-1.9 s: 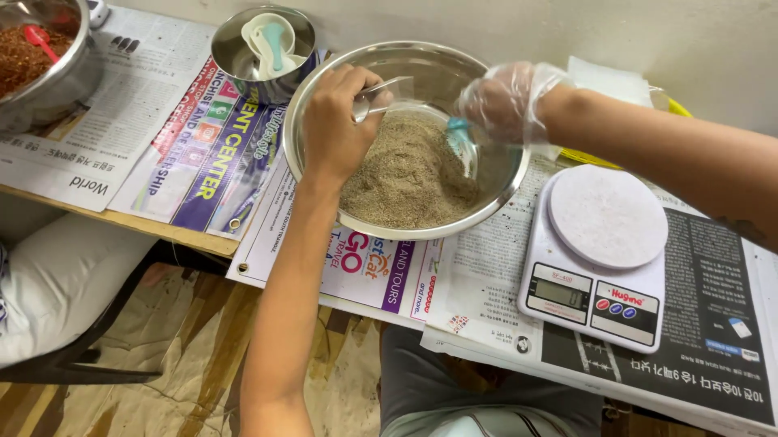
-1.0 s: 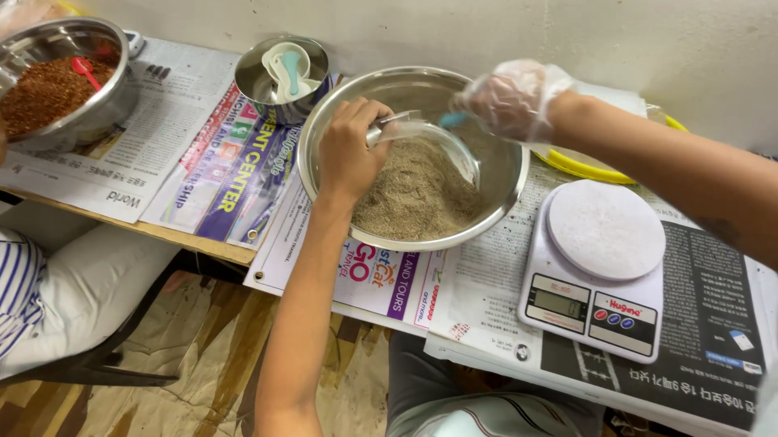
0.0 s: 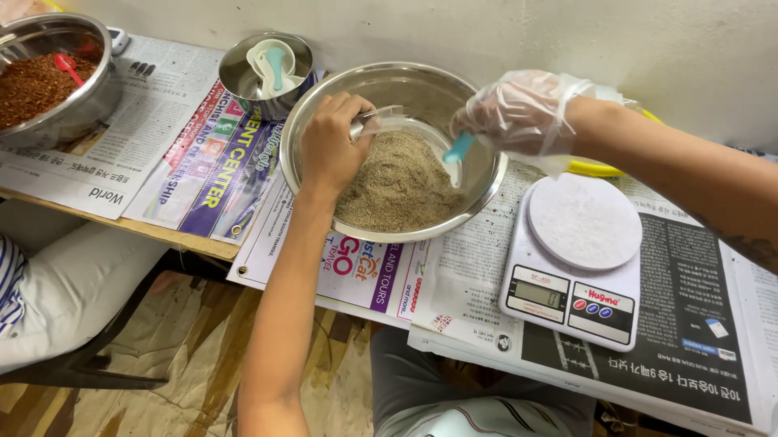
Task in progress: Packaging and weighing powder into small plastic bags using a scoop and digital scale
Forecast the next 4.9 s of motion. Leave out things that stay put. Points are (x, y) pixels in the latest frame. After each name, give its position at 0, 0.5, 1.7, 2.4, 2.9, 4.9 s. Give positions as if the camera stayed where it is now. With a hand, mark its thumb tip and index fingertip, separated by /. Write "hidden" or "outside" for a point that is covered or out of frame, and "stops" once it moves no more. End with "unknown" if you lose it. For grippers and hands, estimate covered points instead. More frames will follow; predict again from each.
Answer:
light blue measuring scoop: (459, 147) (433, 104) (467, 174) (449, 91) (434, 52) (386, 135)
small clear plastic bag: (378, 119) (375, 118) (384, 124) (383, 114) (351, 104) (375, 130)
left hand: (380, 116)/(373, 115) (378, 117)/(372, 117) (379, 133)/(379, 124) (383, 135)/(376, 123) (376, 116)/(373, 119) (332, 103)/(392, 126)
right hand: (481, 125)/(460, 133) (460, 89)/(439, 96) (485, 155)/(470, 158) (487, 70)/(477, 74) (478, 37)/(466, 48) (418, 113)/(420, 130)

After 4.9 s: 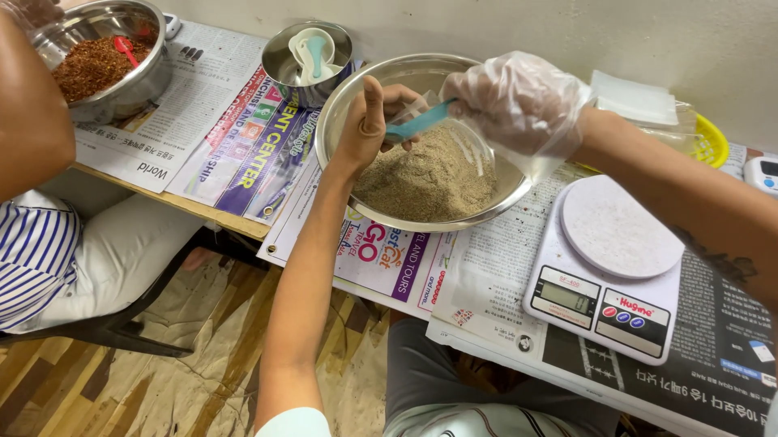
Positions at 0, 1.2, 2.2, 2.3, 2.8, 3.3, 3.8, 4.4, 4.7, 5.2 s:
light blue measuring scoop: (421, 123) (505, 57) (459, 177) stops
small clear plastic bag: (411, 115) (399, 88) (502, 90) (532, 95) (673, 164) (675, 190) (671, 197) (666, 203) (657, 200) (664, 193)
left hand: (371, 85)/(427, 114) (382, 84)/(389, 91) (484, 73)/(491, 76) (518, 75)/(524, 79) (693, 186)/(679, 159) (675, 212)/(694, 181) (662, 209)/(655, 202) (651, 201)/(650, 198) (640, 214)/(635, 203) (660, 225)/(661, 209)
right hand: (455, 102)/(455, 119) (554, 50)/(550, 57) (515, 121)/(516, 114) (544, 125)/(548, 121) (682, 173)/(691, 169) (670, 203)/(687, 195) (670, 205)/(678, 215) (686, 204)/(686, 209) (673, 202)/(683, 213) (667, 218)/(675, 216)

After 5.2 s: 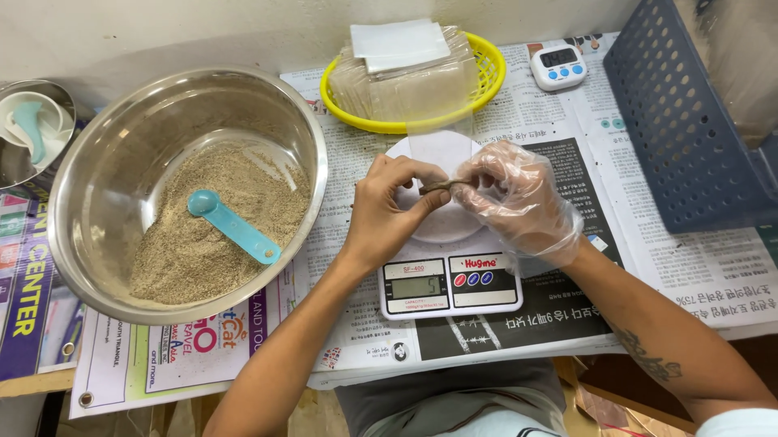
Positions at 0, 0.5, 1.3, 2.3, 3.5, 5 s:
small clear plastic bag: (442, 160) (445, 163) (451, 155) (435, 165) (444, 180) (442, 183)
left hand: (454, 195)/(447, 179) (450, 187)/(435, 186) (442, 177)/(440, 176) (452, 191)/(451, 184) (434, 199)/(429, 165) (409, 163)/(396, 137)
right hand: (456, 186)/(463, 179) (452, 185)/(461, 189) (451, 184)/(458, 180) (451, 185)/(460, 175) (455, 186)/(469, 151) (481, 158)/(487, 146)

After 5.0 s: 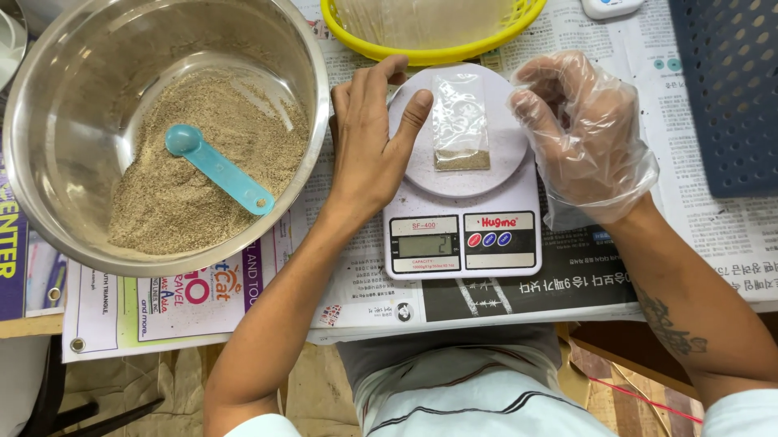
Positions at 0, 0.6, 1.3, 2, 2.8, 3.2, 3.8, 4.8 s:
light blue measuring scoop: (220, 170) (220, 170) (220, 170) (220, 170) (220, 170) (220, 170) (220, 170) (213, 56)
small clear plastic bag: (461, 123) (458, 121) (415, 111) (460, 123) (478, 134) (469, 135) (26, 95) outside
left hand: (422, 95)/(407, 62) (450, 121)/(407, 66) (428, 113)/(388, 77) (484, 136)/(436, 116) (484, 134)/(458, 105) (491, 141)/(479, 102) (141, 100)/(102, 107) (54, 82)/(17, 89)
right hand: (514, 91)/(521, 76) (508, 93)/(514, 80) (495, 104)/(495, 109) (467, 134)/(487, 113) (490, 137)/(508, 135) (494, 139)/(493, 133) (153, 48)/(193, 55) (225, 27)/(243, 41)

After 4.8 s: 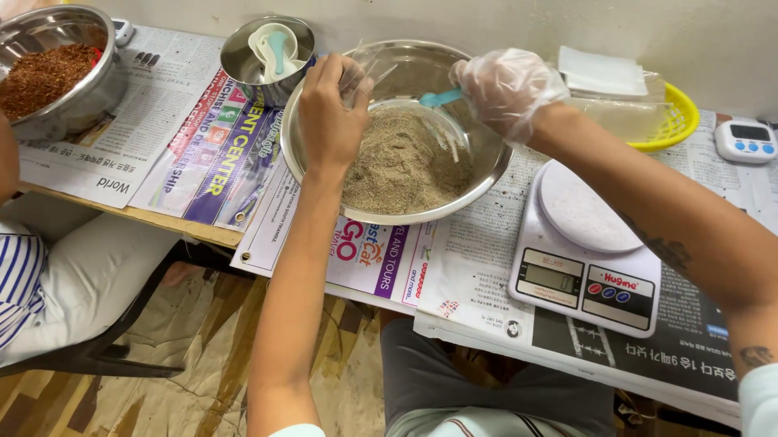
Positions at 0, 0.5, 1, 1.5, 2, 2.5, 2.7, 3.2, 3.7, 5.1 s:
light blue measuring scoop: (445, 97) (452, 144) (478, 104) (482, 106) (483, 37) (424, 35) (413, 47) (472, 59) (445, 180) (456, 173)
small clear plastic bag: (368, 70) (369, 70) (383, 79) (387, 82) (391, 83) (379, 77) (375, 85) (337, 69) (404, 78) (626, 172)
left hand: (371, 81)/(359, 78) (371, 84)/(355, 75) (380, 92)/(371, 83) (384, 95)/(377, 86) (391, 100)/(377, 93) (393, 101)/(378, 95) (398, 101)/(380, 95) (357, 69)/(377, 76) (404, 59)/(451, 53) (619, 188)/(618, 157)
right hand: (468, 83)/(468, 94) (469, 117)/(450, 122) (503, 71)/(490, 82) (510, 70)/(498, 81) outside/(538, 12) (475, 6)/(464, 27) (451, 20)/(439, 13) (511, 27)/(504, 46) (456, 161)/(461, 150) (622, 184)/(630, 177)

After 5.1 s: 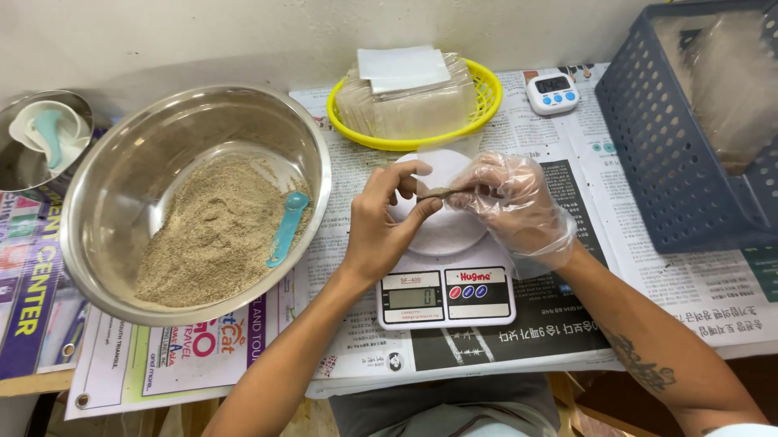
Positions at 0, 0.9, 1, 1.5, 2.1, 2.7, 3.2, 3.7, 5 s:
left hand: (440, 200)/(427, 170) (439, 206)/(430, 163) (442, 208)/(433, 165) (439, 203)/(430, 175) (435, 194)/(430, 185) (435, 201)/(430, 191) (439, 196)/(435, 194) (428, 197)/(423, 205) (414, 188)/(396, 162)
right hand: (440, 196)/(447, 184) (453, 199)/(453, 187) (450, 202)/(455, 185) (456, 190)/(462, 174) (462, 197)/(462, 189) (450, 204)/(452, 192) (451, 203)/(454, 188) (449, 198)/(453, 165) (468, 174)/(476, 160)

